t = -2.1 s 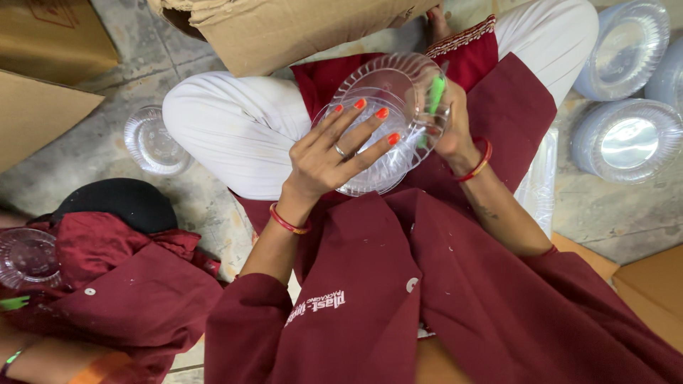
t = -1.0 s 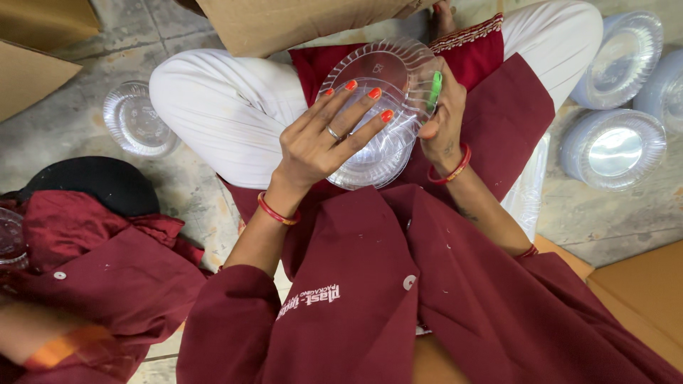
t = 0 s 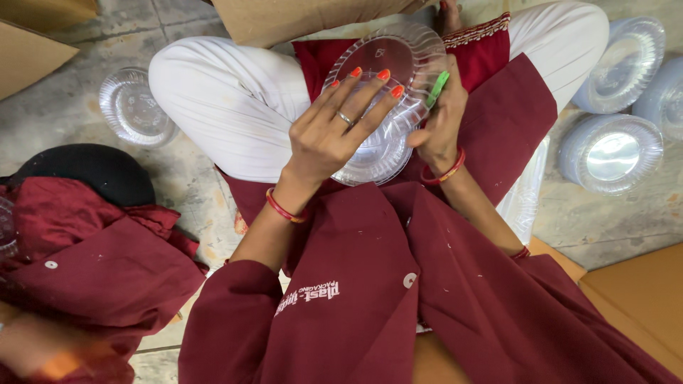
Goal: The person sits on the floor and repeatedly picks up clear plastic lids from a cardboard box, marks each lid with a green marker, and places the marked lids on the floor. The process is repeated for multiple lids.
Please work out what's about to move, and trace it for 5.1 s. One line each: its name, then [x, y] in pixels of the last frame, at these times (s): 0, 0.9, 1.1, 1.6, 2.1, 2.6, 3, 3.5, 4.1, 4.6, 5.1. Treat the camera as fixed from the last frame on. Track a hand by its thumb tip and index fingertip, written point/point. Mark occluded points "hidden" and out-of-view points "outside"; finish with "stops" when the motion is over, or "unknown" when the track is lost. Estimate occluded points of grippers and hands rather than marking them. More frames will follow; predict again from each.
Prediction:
green-handled cutter: [437, 89] [434, 92] [431, 91] [416, 100] [426, 82] [491, 81] [476, 75] [472, 80] [470, 89] [399, 88] [425, 121]
clear plastic lid: [388, 77] [396, 69] [392, 66] [397, 62] [396, 62] [383, 40] [387, 64] [387, 70] [390, 92] [366, 123] hidden
stack of clear plastic lids: [367, 139] [367, 139] [367, 139] [367, 139] [367, 139] [367, 139] [367, 139] [367, 139] [367, 139] [360, 137] [380, 153]
left hand: [373, 108]/[392, 87] [380, 97]/[397, 65] [378, 96]/[395, 60] [377, 92]/[392, 53] [380, 91]/[393, 45] [344, 66]/outside [338, 63]/[331, 10] [312, 52]/[354, 34] [297, 71]/[297, 35] [329, 166]/[305, 146] [365, 180]/[345, 148]
right hand: [412, 140]/[422, 76] [390, 127]/[416, 80] [392, 122]/[413, 81] [392, 116]/[411, 94] [375, 117]/[411, 59] [482, 68]/[469, 62] [461, 62]/[455, 46] [454, 59]/[446, 47] [440, 72]/[438, 63] [378, 99]/[392, 70] [396, 159]/[396, 118]

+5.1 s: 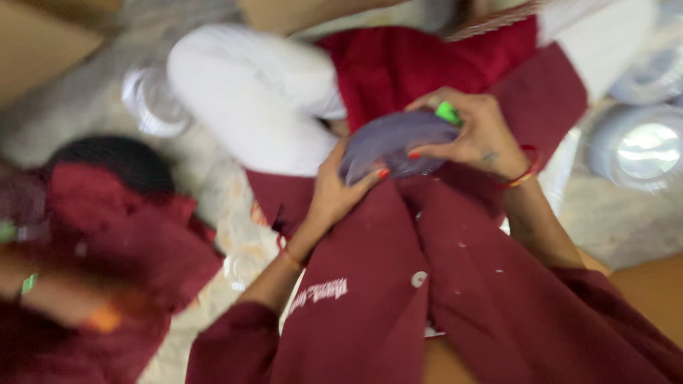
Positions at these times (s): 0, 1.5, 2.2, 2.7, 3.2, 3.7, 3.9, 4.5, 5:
green-handled cutter: [447, 112] [591, 123] [605, 197] [612, 233] [626, 224] [679, 238] [682, 225] outside outside
stack of clear plastic lids: [399, 145] [554, 95] [587, 73] [657, 206] [657, 189] [665, 191] [666, 188] outside outside
left hand: [381, 172]/[362, 140] [498, 112]/[536, 38] [524, 92]/[538, 7] [568, 185]/[630, 110] [545, 167]/[595, 139] [543, 167]/[593, 150] [542, 167]/[590, 150] [535, 152]/[574, 125] [421, 61]/[436, 30]
right hand: [415, 152]/[417, 109] [516, 117]/[579, 79] [557, 107]/[602, 65] [656, 229]/[650, 208] [680, 199]/[665, 207] outside outside [670, 154]/outside outside

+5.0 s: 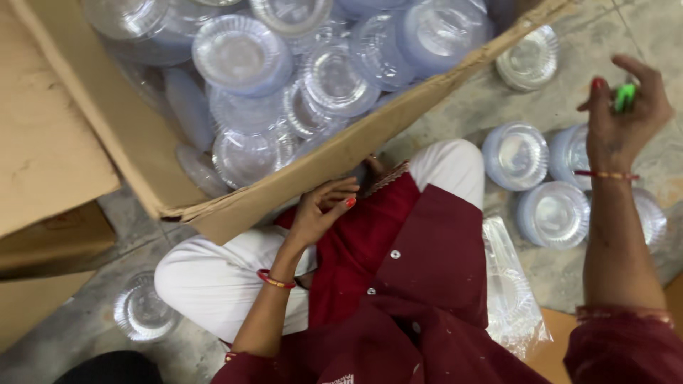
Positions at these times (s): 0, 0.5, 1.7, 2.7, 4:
green-handled cutter: [624, 96] [406, 25] [574, 33] [432, 190] [444, 207]
clear plastic lid: hidden hidden [487, 79] [378, 213] [340, 227]
clear plastic lid: hidden hidden [488, 68] [390, 191] [406, 183]
left hand: [352, 204]/[355, 182] [373, 203]/[372, 191] [357, 169]/[388, 149] [327, 220]/[333, 192] [300, 226]/[309, 219]
right hand: [594, 87]/[612, 70] [400, 43]/[375, 47] [514, 40]/[523, 25] [412, 188]/[408, 181] [424, 186]/[425, 181]

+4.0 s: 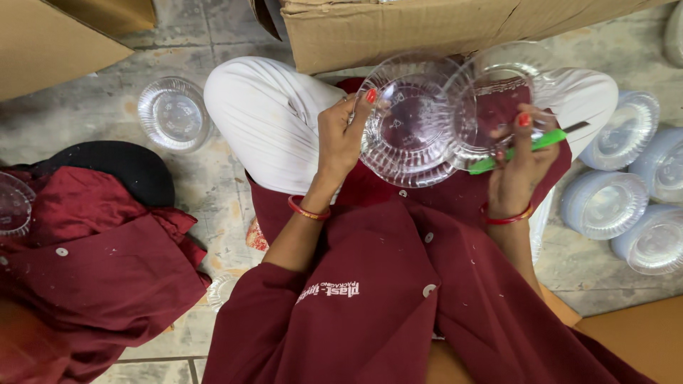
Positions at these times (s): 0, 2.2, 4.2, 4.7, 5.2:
green-handled cutter: [528, 147] hidden outside outside [614, 154]
clear plastic lid: [412, 121] [449, 137] [414, 132] [431, 143] [437, 144]
clear plastic lid: [502, 105] outside hidden hidden hidden
left hand: [371, 100]/[380, 97] [415, 109]/[445, 99] [383, 101]/[406, 99] [401, 111]/[415, 108] [415, 128]/[417, 101]
right hand: [523, 116]/[523, 111] outside outside unknown

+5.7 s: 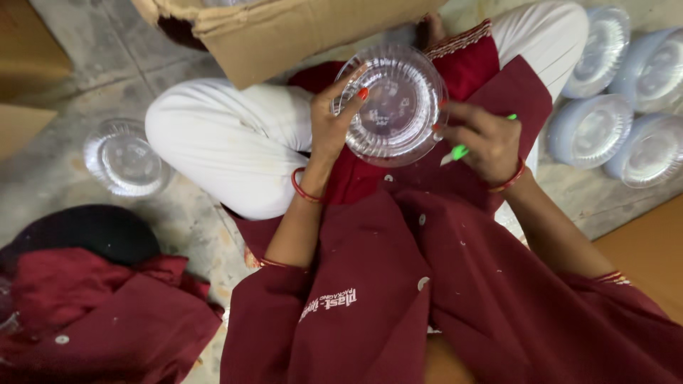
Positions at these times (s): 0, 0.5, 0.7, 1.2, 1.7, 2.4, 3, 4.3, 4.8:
green-handled cutter: [475, 143] [478, 124] [492, 99] [461, 121] [452, 142] [416, 144] [404, 138] [418, 162] [405, 139]
clear plastic lid: [390, 105] [394, 99] [395, 98] [399, 139] [387, 163] [388, 173] [378, 171] stops
left hand: [355, 95]/[361, 71] [362, 90]/[360, 61] [364, 91]/[362, 63] [379, 122]/[369, 76] [391, 123]/[397, 123] [393, 136]/[401, 136] [378, 133]/[385, 131] [364, 125]/[372, 124] [373, 131]/[379, 129]
right hand: [446, 134]/[441, 128] [456, 112]/[461, 102] [477, 94]/[487, 67] [430, 129]/[426, 108] [454, 111]/[423, 128] [420, 129]/[431, 154] [406, 121]/[420, 149] [415, 140]/[429, 159] [404, 121]/[420, 147]

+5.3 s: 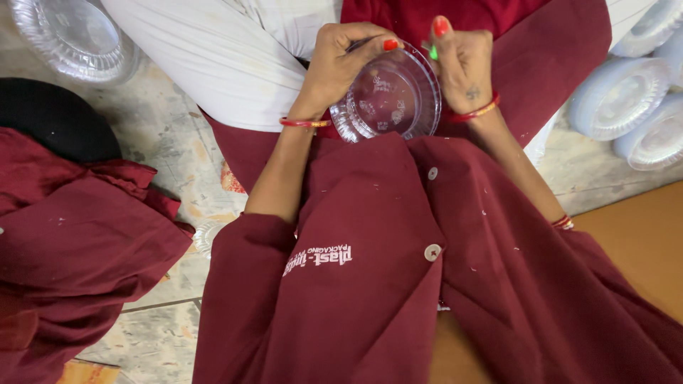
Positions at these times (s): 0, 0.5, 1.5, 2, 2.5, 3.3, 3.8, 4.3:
green-handled cutter: [433, 52] [443, 92] [430, 64] [432, 58] [457, 93] [429, 55] [444, 91] [440, 28]
clear plastic lid: [385, 94] [383, 91] [383, 92] [380, 84] [380, 82] [382, 88] [381, 84] [381, 81]
left hand: [389, 39]/[399, 40] [387, 36]/[398, 36] [381, 38]/[393, 39] [372, 30]/[384, 31] [370, 28]/[380, 26] [379, 33]/[390, 35] [368, 28]/[379, 27] [371, 27]/[380, 23]
right hand: [445, 28]/[445, 73] [447, 62]/[453, 95] [439, 40]/[448, 78] [444, 32]/[444, 74] [465, 70]/[456, 98] [434, 29]/[451, 66] [447, 63]/[457, 92] [449, 5]/[438, 48]

